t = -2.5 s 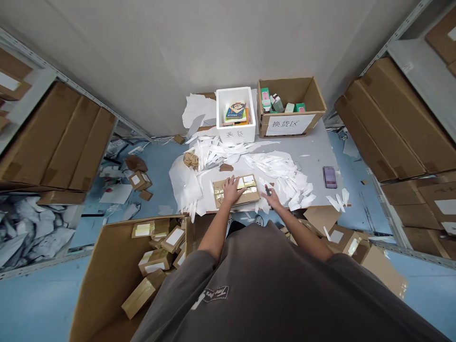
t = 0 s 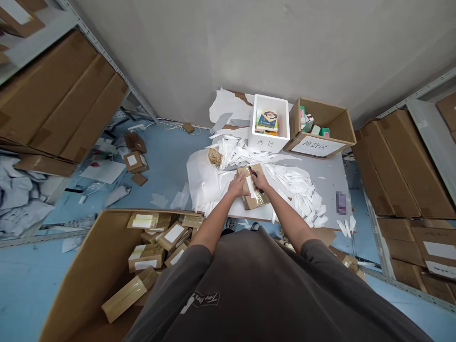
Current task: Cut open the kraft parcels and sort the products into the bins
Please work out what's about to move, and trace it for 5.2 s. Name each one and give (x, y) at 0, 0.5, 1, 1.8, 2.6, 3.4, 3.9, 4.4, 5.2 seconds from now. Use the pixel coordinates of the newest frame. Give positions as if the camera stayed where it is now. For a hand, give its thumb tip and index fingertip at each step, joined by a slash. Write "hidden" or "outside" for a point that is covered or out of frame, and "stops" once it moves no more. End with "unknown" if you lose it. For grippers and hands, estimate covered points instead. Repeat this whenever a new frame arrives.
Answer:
red and black utility knife: (254, 175) hidden hidden (278, 193) (281, 214) (277, 210) (279, 204) (277, 204) (273, 203)
left hand: (251, 196)/(246, 175) (251, 195)/(245, 173) (251, 194)/(244, 173) (254, 208)/(259, 193) (251, 211)/(258, 195) (259, 197)/(258, 180) (258, 198)/(256, 182) (245, 192)/(244, 178) (240, 207)/(254, 205)

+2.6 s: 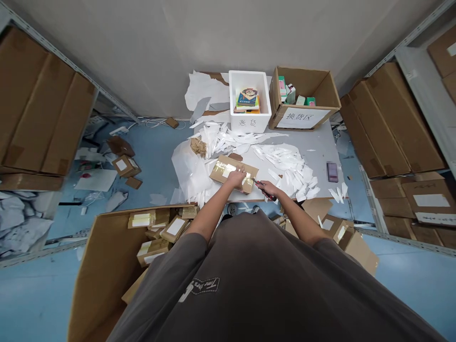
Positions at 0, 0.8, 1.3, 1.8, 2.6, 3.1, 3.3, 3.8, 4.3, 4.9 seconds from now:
red and black utility knife: (265, 190) (261, 188) (264, 182) (262, 182) (259, 182) (267, 176) (266, 184) (268, 192) (268, 188) (272, 185)
left hand: (241, 193)/(246, 177) (247, 179)/(244, 163) (246, 180)/(243, 165) (232, 177)/(230, 162) (230, 191)/(243, 187) (249, 194)/(249, 177) (249, 194)/(250, 176) (248, 195)/(250, 176) (248, 182)/(251, 163) (247, 177)/(248, 166)

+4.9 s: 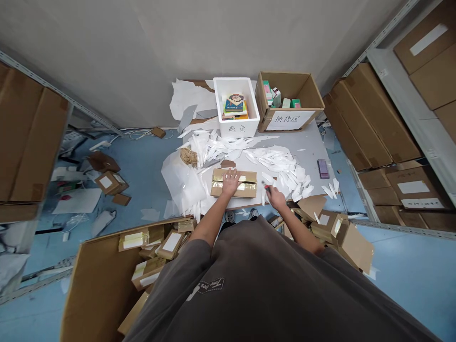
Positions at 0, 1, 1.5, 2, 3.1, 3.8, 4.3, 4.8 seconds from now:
taped kraft parcel box: (234, 183) (233, 184) (225, 185) (224, 184) (229, 186) (225, 180) stops
red and black utility knife: (268, 189) (276, 184) stops
translucent plastic wrapping bag: hidden hidden hidden (226, 184) (226, 184) (229, 175) (226, 179) (223, 185)
left hand: (242, 184)/(242, 172) (239, 183)/(239, 172) (212, 187)/(210, 181) (223, 193)/(223, 188) (231, 210)/(228, 208) (231, 208)/(228, 207) (232, 207)/(229, 207) (221, 207)/(220, 207)
right hand: (267, 191)/(268, 188) (247, 193)/(252, 183) (233, 171)/(240, 160) (236, 183)/(238, 166) (230, 182)/(223, 169) (219, 189)/(218, 178) (220, 189)/(220, 179) (229, 186)/(226, 178)

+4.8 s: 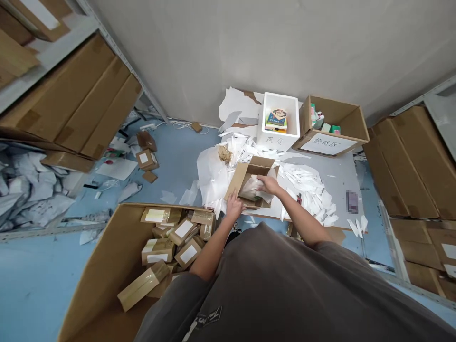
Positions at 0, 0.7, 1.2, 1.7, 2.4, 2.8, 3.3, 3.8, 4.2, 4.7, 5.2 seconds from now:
taped kraft parcel box: (254, 183) (243, 180) (249, 180) stops
green and cream patterned book: (252, 187) (278, 187) (273, 193) (273, 194) (270, 194) (273, 193) (276, 192) (289, 181) (297, 174) (301, 174) (298, 177)
translucent plastic wrapping bag: (251, 187) (280, 189) (273, 199) (267, 204) (290, 201) hidden hidden hidden hidden hidden (278, 203)
left hand: (244, 208)/(242, 207) (235, 202)/(236, 194) (279, 207)/(278, 199) (262, 208)/(260, 205) (272, 201)/(266, 194) (276, 198)/(270, 196) (275, 197)/(270, 191) (286, 193)/(281, 180) (312, 190)/(304, 173) (306, 182)/(299, 165) (299, 186)/(292, 171)
right hand: (258, 190)/(256, 182) (289, 196)/(288, 193) (276, 203)/(276, 207) (268, 211)/(266, 202) (307, 207)/(308, 208) (291, 191)/(287, 193) (288, 194)/(288, 193) (308, 193)/(304, 185) (314, 189)/(313, 179) (318, 191)/(317, 176) (323, 193)/(318, 181)

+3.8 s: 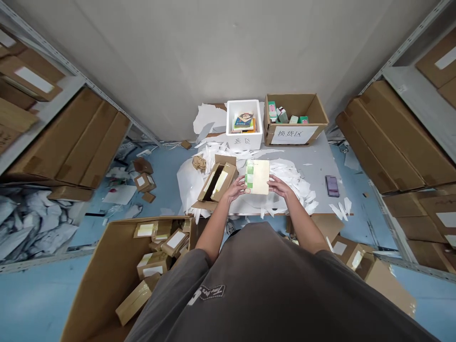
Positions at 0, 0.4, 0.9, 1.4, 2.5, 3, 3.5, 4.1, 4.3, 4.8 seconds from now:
green and cream patterned book: (257, 177) (260, 168) (262, 167) (260, 171) (257, 168) (262, 159) (257, 159) (249, 140) (246, 123) (238, 117)
left hand: (247, 187)/(246, 177) (265, 180)/(259, 165) (256, 173)/(251, 159) (250, 179)/(248, 166) (251, 178)/(247, 158) (265, 173)/(254, 157) (258, 172)/(252, 155) (240, 145)/(237, 135) (234, 127)/(233, 118) (224, 108)/(220, 108)
right hand: (267, 184)/(266, 177) (267, 178)/(268, 170) (267, 179)/(268, 166) (273, 180)/(272, 171) (269, 178)/(269, 171) (265, 175)/(267, 166) (276, 169)/(276, 163) (259, 143)/(262, 140) (251, 123)/(255, 121) (247, 109)/(252, 110)

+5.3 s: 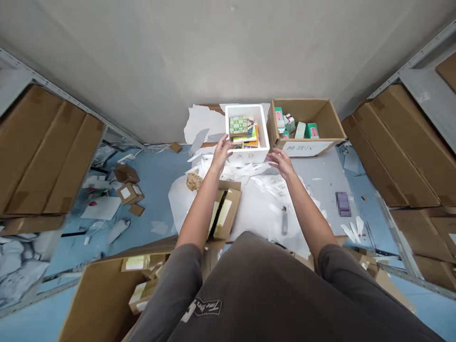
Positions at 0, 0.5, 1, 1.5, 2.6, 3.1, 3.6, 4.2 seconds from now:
taped kraft parcel box: (222, 212) (222, 212) (222, 212) (222, 212) (222, 212) (221, 213) (221, 217) (267, 215)
translucent plastic wrapping bag: (266, 213) (271, 212) (269, 215) (250, 219) (219, 204) (227, 211) (227, 218) (258, 222)
left hand: (230, 141)/(228, 134) (261, 225)/(255, 212) (253, 228)/(255, 224) (230, 243)/(229, 239) (206, 231)/(204, 218) (205, 233)/(200, 217) (216, 253)/(219, 238) (245, 261)/(255, 260)
right hand: (271, 153)/(273, 150) (298, 229)/(303, 223) (305, 237)/(311, 230) (261, 247)/(264, 229) (217, 218)/(217, 211) (214, 231)/(214, 218) (230, 247)/(236, 221) (269, 261)/(274, 240)

